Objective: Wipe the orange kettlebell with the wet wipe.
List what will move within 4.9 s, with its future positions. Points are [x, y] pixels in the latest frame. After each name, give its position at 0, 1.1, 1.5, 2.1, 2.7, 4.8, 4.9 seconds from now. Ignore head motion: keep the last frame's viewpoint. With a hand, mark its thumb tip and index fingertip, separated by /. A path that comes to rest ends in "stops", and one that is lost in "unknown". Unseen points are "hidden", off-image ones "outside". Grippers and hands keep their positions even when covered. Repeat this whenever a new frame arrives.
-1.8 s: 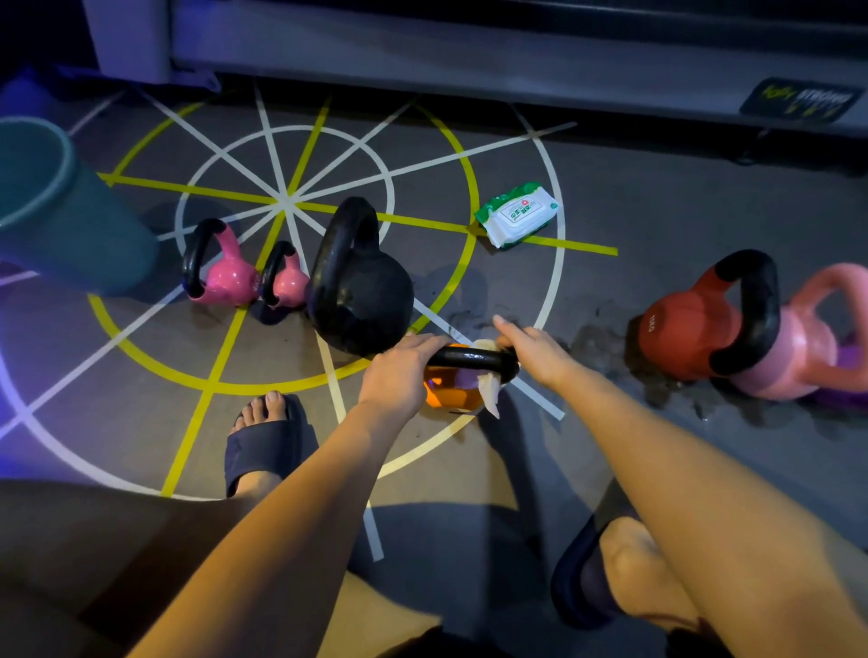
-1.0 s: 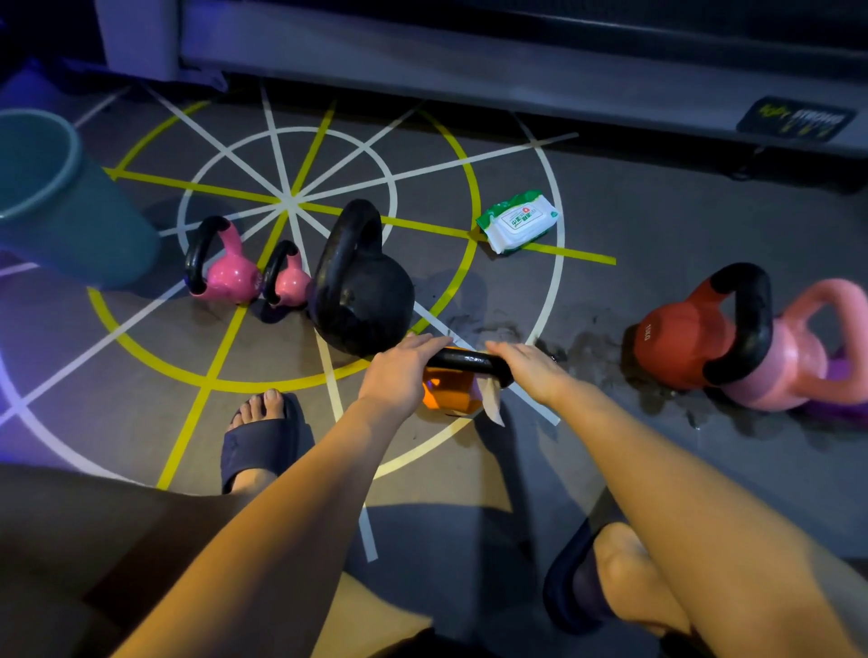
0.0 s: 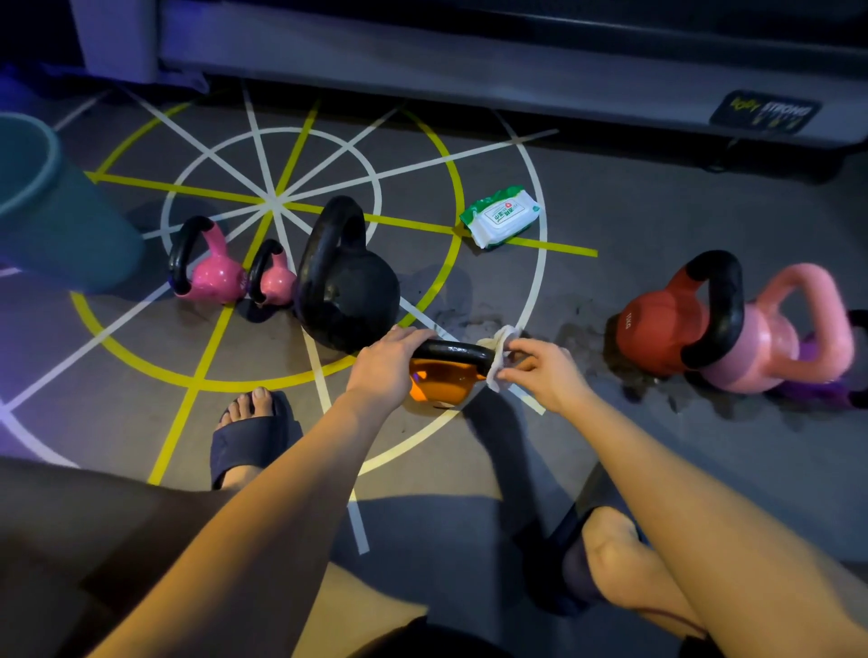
orange kettlebell: [445, 374] [446, 370] [441, 370] [443, 372] [441, 372] [417, 376] [422, 371]
left hand: [409, 362]/[434, 325] [414, 361]/[433, 322] [416, 363]/[435, 323] [417, 373]/[433, 323] [412, 372]/[434, 322] [400, 363]/[378, 300] [408, 367]/[380, 303]
right hand: [500, 379]/[501, 357] [469, 376]/[473, 357] [453, 362]/[463, 345] [465, 366]/[475, 361] [472, 378]/[467, 355] [438, 361]/[430, 341] [462, 355]/[452, 339]

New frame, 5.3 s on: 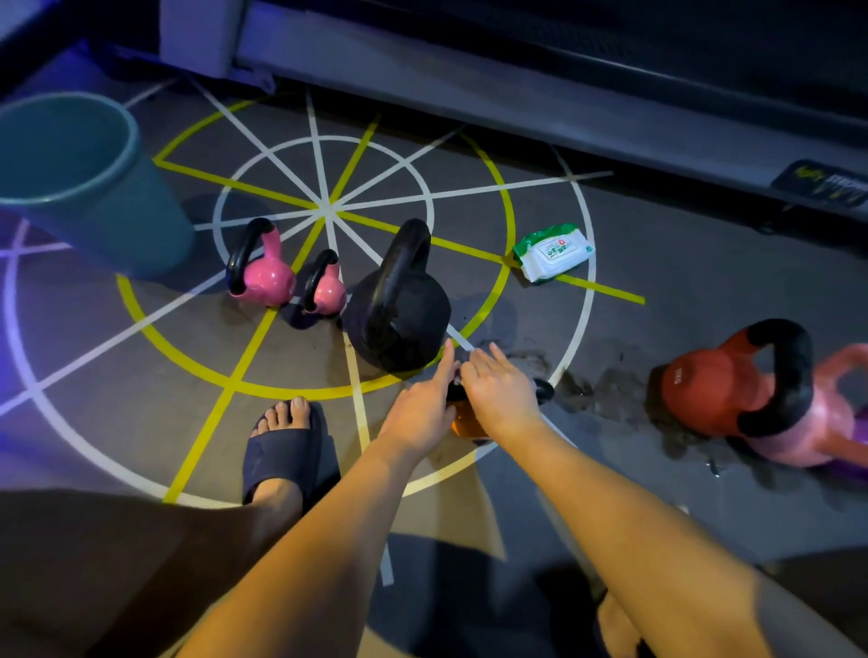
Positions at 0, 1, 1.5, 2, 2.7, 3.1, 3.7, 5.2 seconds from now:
orange kettlebell: [468, 417] [506, 409] [511, 411] [496, 408] [483, 407] stops
white wet wipe: hidden [499, 385] [500, 388] [464, 389] [456, 388] [440, 395] [444, 394] [461, 386]
left hand: [452, 406]/[446, 336] [479, 395]/[490, 375] [483, 388]/[491, 372] [455, 401]/[468, 390] [451, 404]/[463, 386] [463, 406]/[457, 383] [461, 413]/[442, 391] [470, 397]/[463, 376]
right hand: [482, 400]/[478, 381] [534, 404]/[545, 351] [544, 388]/[543, 344] [554, 385]/[546, 345] [526, 386]/[521, 331] [524, 391]/[517, 330] [522, 395]/[517, 334] [515, 390]/[518, 335]

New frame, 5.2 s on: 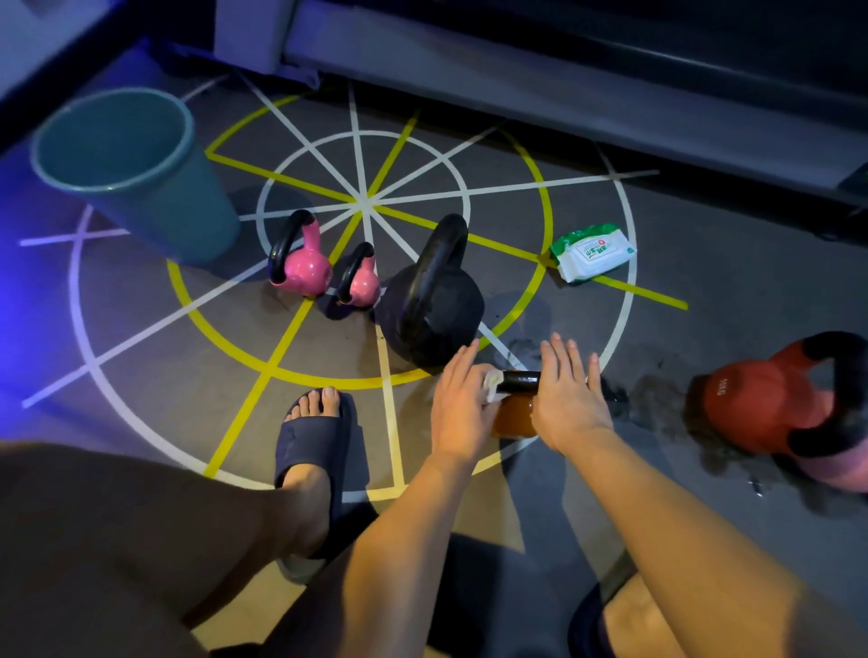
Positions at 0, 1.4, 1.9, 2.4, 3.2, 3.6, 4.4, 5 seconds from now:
orange kettlebell: [514, 406] [511, 403] [517, 408] [537, 391] [512, 331] [519, 331] [543, 354] [547, 353]
white wet wipe: [492, 384] [467, 383] [463, 390] [503, 307] [485, 324] [496, 323] [513, 346] [535, 318]
left hand: [501, 396]/[495, 374] [481, 401]/[462, 401] [468, 377]/[475, 405] [511, 311]/[520, 311] [492, 322]/[504, 330] [505, 321]/[510, 333] [515, 344]/[531, 357] [542, 323]/[548, 336]
right hand: [548, 391]/[553, 335] [550, 401]/[547, 343] [505, 396]/[514, 377] [540, 357]/[541, 372] [525, 295]/[522, 305] [524, 298]/[527, 314] [550, 307]/[557, 335] [549, 305]/[565, 327]

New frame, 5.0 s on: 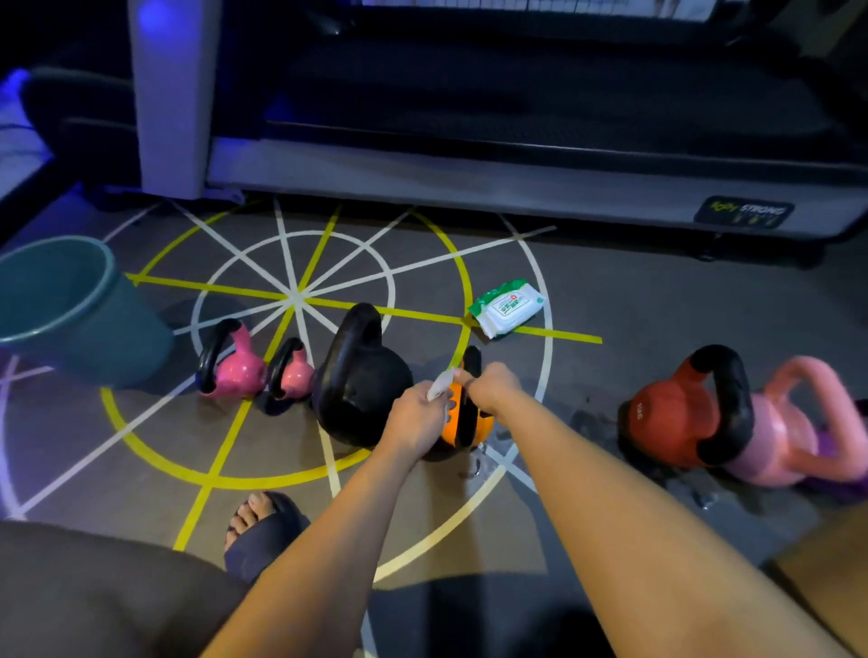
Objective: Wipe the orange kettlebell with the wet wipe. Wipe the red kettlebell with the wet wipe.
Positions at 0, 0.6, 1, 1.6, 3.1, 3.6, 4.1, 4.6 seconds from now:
red kettlebell: [686, 417] [686, 418] [680, 415] [679, 417] [610, 492] stops
white wet wipe: [441, 385] [632, 306] [600, 376] [586, 389] [638, 402] [749, 417] [761, 495] [700, 473]
left hand: [447, 389]/[456, 400] [632, 321]/[632, 330] [607, 394]/[603, 387] [589, 404]/[591, 402] [642, 407]/[642, 407] [760, 434]/[718, 419] [581, 516]/[563, 462] [585, 513]/[559, 480]
right hand: [457, 369]/[479, 386] [746, 346]/[760, 368] [757, 371]/[729, 409] [663, 409]/[681, 422] [729, 462]/[717, 429] [724, 453]/[718, 431] [755, 501]/[748, 509] [700, 488]/[692, 477]

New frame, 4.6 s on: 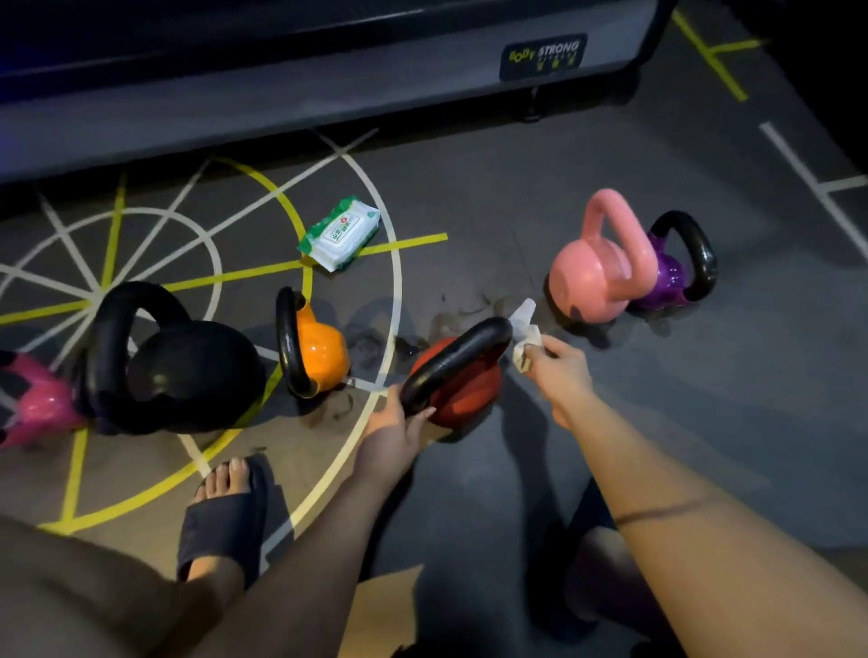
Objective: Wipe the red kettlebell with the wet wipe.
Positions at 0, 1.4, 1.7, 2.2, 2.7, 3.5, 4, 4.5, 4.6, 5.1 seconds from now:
red kettlebell: [456, 377] [449, 384] [448, 384] [451, 381] [453, 382] [448, 385] [442, 388] [439, 392] [441, 393] [433, 392]
white wet wipe: [523, 334] [509, 343] [483, 334] [509, 335] [509, 339] [495, 330] [484, 328] [471, 352] stops
left hand: [429, 410]/[405, 388] [409, 383]/[400, 342] stops
right hand: [526, 347]/[518, 340] [509, 370]/[511, 344] [512, 369]/[498, 324] [487, 401]/[522, 338] [513, 376]/[521, 342] [501, 358]/[497, 323] [491, 390]/[485, 337] [489, 373]/[470, 331] [501, 377]/[482, 333] [465, 382]/[488, 330]

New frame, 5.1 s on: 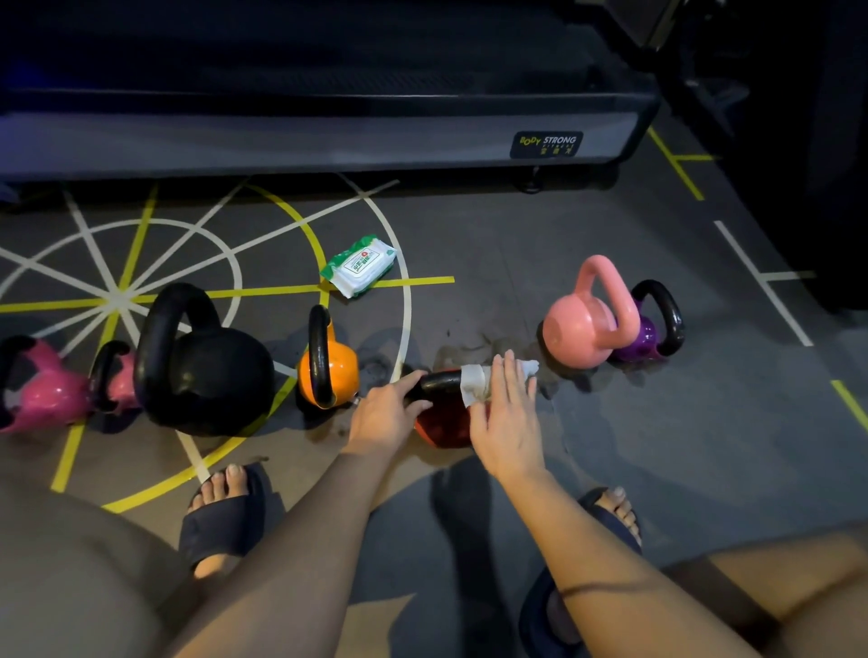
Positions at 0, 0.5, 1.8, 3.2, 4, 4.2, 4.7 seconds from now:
red kettlebell: [446, 411] [449, 412] [444, 411] [436, 412] [472, 406] stops
white wet wipe: [484, 380] [479, 381] [497, 357] [450, 360] [453, 358] [455, 358] [453, 365]
left hand: [428, 398]/[425, 367] [428, 398]/[423, 365] [424, 400]/[412, 384] [395, 396]/[399, 374] [444, 405]/[451, 375] [436, 410]/[452, 382] [449, 406]/[458, 391]
right hand: [482, 401]/[501, 359] [494, 404]/[493, 360] [481, 401]/[470, 367] [441, 401]/[415, 366] [491, 387]/[495, 358] [497, 412]/[508, 376] [534, 441]/[516, 388]

